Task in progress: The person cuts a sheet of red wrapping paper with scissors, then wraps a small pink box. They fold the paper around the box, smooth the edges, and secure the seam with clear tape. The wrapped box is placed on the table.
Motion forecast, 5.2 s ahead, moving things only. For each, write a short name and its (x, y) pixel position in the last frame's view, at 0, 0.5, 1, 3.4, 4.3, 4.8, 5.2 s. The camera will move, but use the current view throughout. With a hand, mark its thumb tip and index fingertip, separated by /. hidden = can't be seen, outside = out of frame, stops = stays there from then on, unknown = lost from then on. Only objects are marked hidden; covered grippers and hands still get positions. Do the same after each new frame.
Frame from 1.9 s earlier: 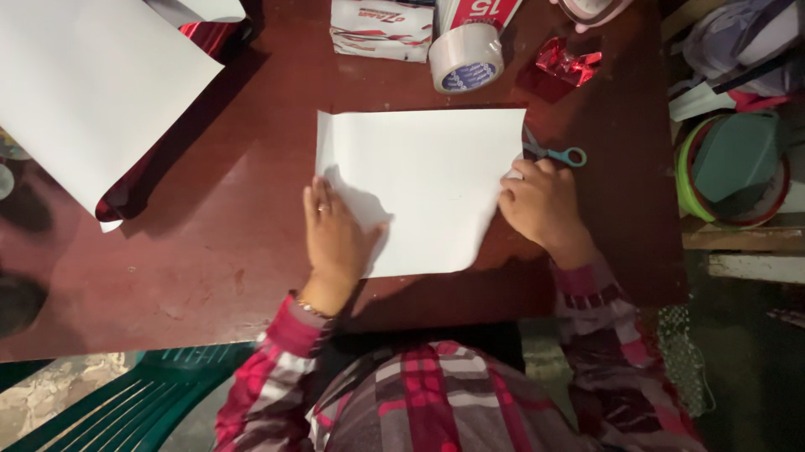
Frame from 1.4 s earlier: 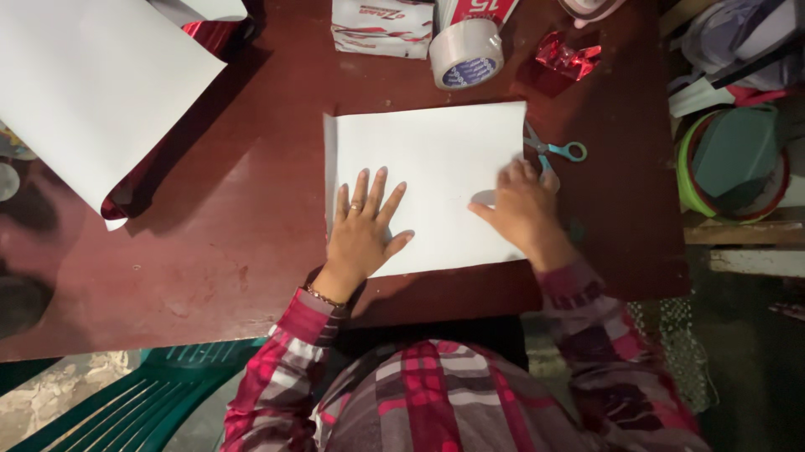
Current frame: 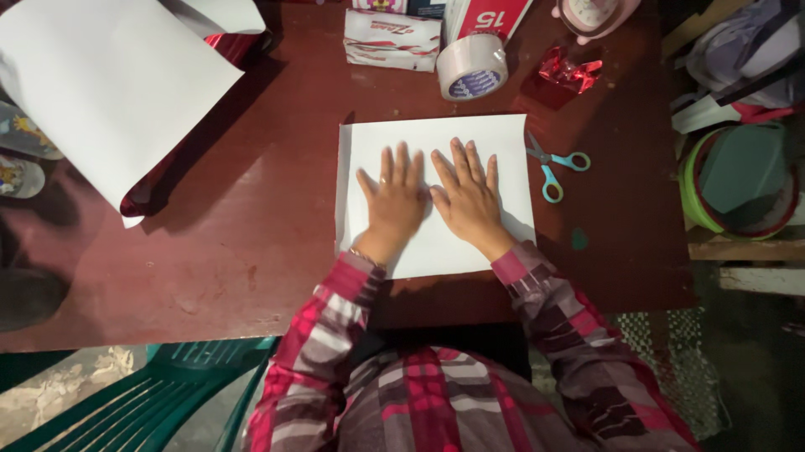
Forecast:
small pink box with cartoon bear: (379, 4) (379, 4) (379, 4) outside (444, 201) stops
left hand: (428, 191)/(418, 152) (400, 173)/(364, 129) (405, 177)/(382, 136) (405, 177)/(385, 136) (402, 173)/(383, 134) (407, 174)/(384, 135) (412, 177)/(383, 135)
right hand: (433, 192)/(435, 153) (437, 195)/(449, 153) (456, 163)/(463, 130) (440, 11)/outside (452, 172)/(443, 160) (442, 168)/(441, 158) (436, 228)/(471, 159)

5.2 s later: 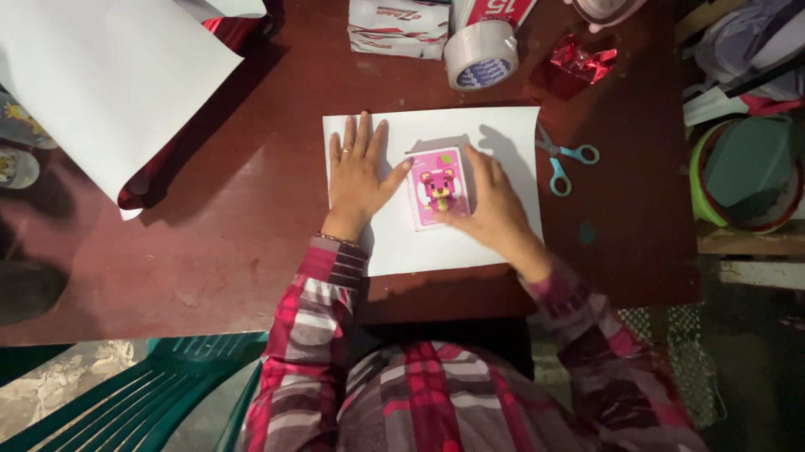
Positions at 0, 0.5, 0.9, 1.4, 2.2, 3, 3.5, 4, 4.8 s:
cut sheet of red foil wrapping paper with white back: (434, 191) (433, 189) (435, 191) (428, 194) (403, 187) (396, 182) (391, 181) stops
small pink box with cartoon bear: (438, 188) (436, 188) (434, 184) (434, 187) (418, 195) (410, 189) (417, 206) (411, 205) (407, 208)
left hand: (411, 164)/(380, 120) (407, 164)/(381, 122) (366, 198)/(338, 157) (335, 193)/(332, 147) (336, 127)/(343, 92) (368, 192)/(363, 154) (345, 205)/(320, 168) (356, 245)/(339, 216) (342, 213)/(308, 176)
right hand: (435, 216)/(471, 145) (408, 225)/(448, 155) (415, 227)/(445, 156) (434, 231)/(444, 158) (417, 242)/(424, 179) (406, 240)/(413, 175) (415, 256)/(423, 193) (407, 258)/(416, 191) (398, 251)/(396, 199)

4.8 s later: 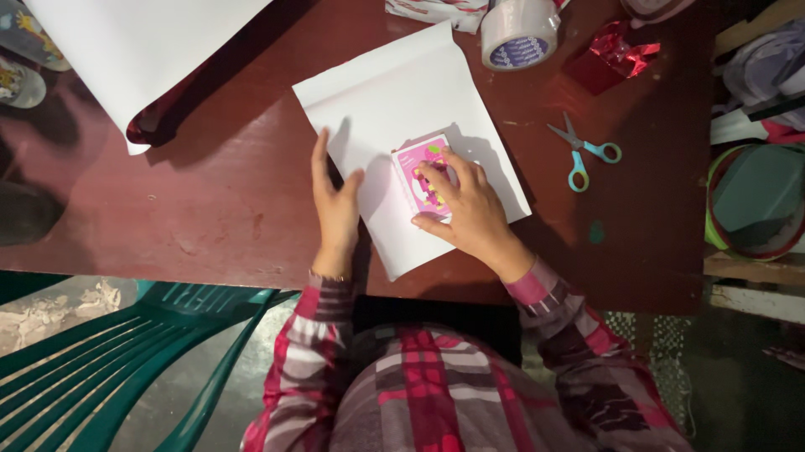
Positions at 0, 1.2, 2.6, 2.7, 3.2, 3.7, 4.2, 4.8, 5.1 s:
cut sheet of red foil wrapping paper with white back: (410, 148) (425, 135) (411, 143) (411, 142) (432, 145) (433, 145) (434, 146) (433, 140) (431, 136)
left hand: (360, 176)/(330, 131) (404, 191)/(390, 148) (428, 195)/(413, 150) (428, 195)/(413, 149) (433, 198)/(418, 151) (434, 197)/(433, 155) stops
right hand: (414, 222)/(420, 168) (431, 204)/(420, 164) (358, 28)/(354, 28) (359, 26)/(356, 22) (472, 102)/(486, 76) (491, 164)/(488, 148) (475, 135)/(476, 110) (434, 60)/(463, 49) (432, 69)/(456, 32)

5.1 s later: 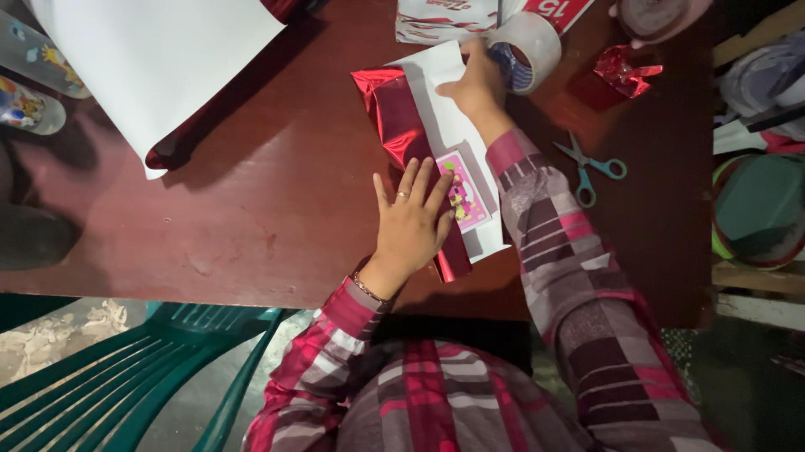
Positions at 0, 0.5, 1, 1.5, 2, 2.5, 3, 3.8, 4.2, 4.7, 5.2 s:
right hand: (439, 89)/(462, 54) (443, 102)/(452, 71) (482, 171)/(479, 137) (451, 194)/(447, 156) (469, 159)/(456, 145) (452, 22)/(429, 18) outside/(441, 26) outside/(438, 5) outside (451, 140)/(474, 104) (455, 129)/(472, 94)

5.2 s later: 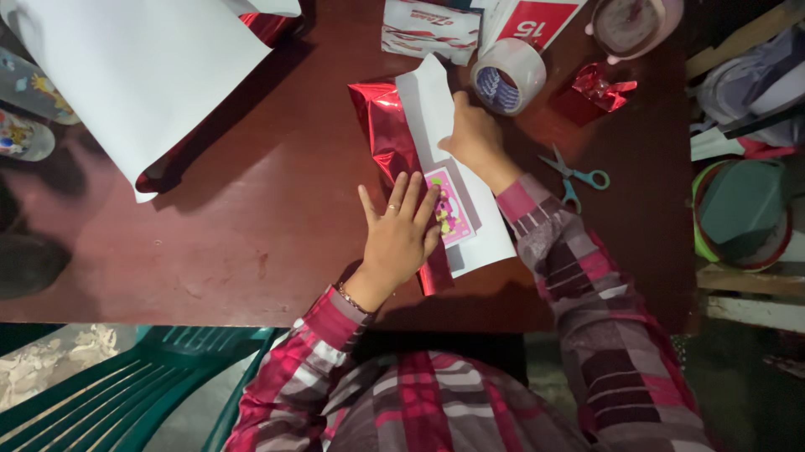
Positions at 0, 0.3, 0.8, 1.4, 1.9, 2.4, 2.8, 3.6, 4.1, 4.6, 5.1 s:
right hand: (443, 144)/(458, 111) (449, 149)/(454, 123) (440, 180)/(444, 155) (437, 182)/(432, 165) (445, 196)/(438, 170) (445, 187)/(439, 168) (445, 184)/(435, 165) (467, 254)/(471, 240) (460, 255)/(457, 251) (453, 271)/(452, 266) (483, 287)/(463, 287)

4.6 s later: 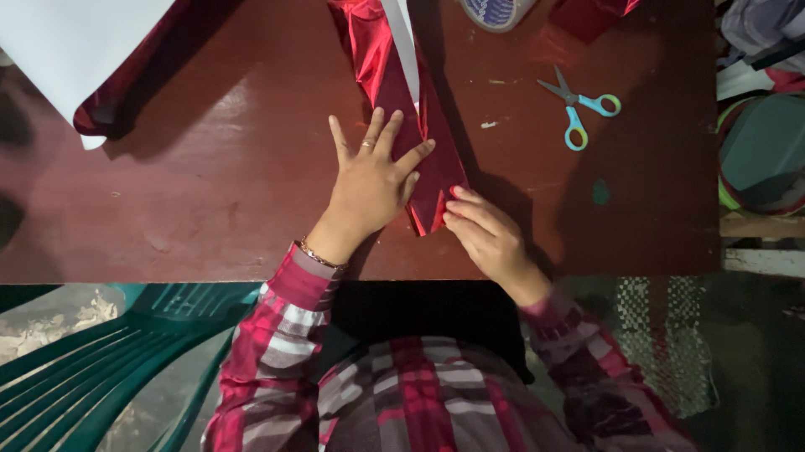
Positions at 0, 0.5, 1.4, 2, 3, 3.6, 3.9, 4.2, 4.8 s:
cut sheet of red foil wrapping paper with white back: (405, 112) (410, 116) (422, 125) (428, 129) (421, 122) (414, 120) stops
left hand: (415, 175)/(430, 141) (414, 174)/(430, 142) (403, 188)/(430, 165) (403, 198)/(424, 183) (406, 192)/(428, 173) (418, 186)/(429, 140) (426, 184)/(421, 132) (425, 178)/(417, 130) (420, 200)/(413, 147)
right hand: (448, 220)/(447, 214) (482, 236)/(460, 236) (452, 7)/outside outside/(478, 4) (458, 85)/(468, 45) (441, 172)/(434, 131) (432, 172)/(426, 131) (430, 167)/(422, 127) (430, 164)/(424, 123)

